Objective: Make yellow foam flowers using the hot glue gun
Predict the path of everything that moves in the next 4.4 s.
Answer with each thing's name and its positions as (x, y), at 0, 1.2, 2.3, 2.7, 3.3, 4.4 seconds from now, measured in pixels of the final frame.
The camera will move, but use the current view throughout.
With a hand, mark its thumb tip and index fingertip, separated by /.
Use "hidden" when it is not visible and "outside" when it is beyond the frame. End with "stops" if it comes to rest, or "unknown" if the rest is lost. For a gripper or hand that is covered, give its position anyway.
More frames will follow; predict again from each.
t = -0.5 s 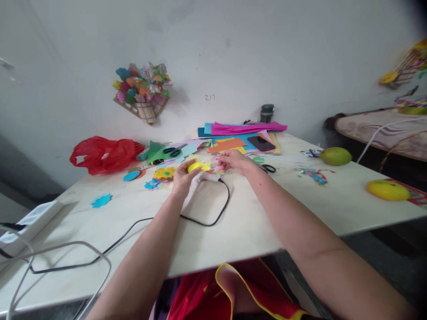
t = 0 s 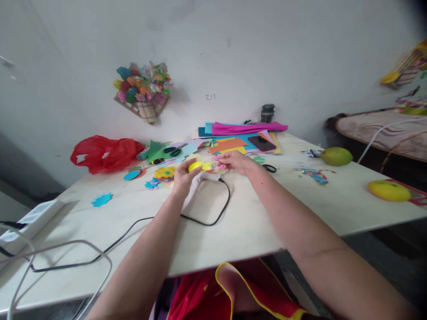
bright yellow foam cutout: (195, 166) (232, 156) (225, 157) stops
pale yellow foam flower: (205, 165) (199, 166) (192, 165) stops
left hand: (202, 168)/(196, 160) (200, 166)/(192, 157) (194, 163)/(189, 166) stops
right hand: (217, 159)/(217, 161) (241, 155)/(238, 157) (224, 153)/(227, 158) (221, 153)/(224, 162) (217, 159)/(224, 163) (220, 159)/(218, 159)

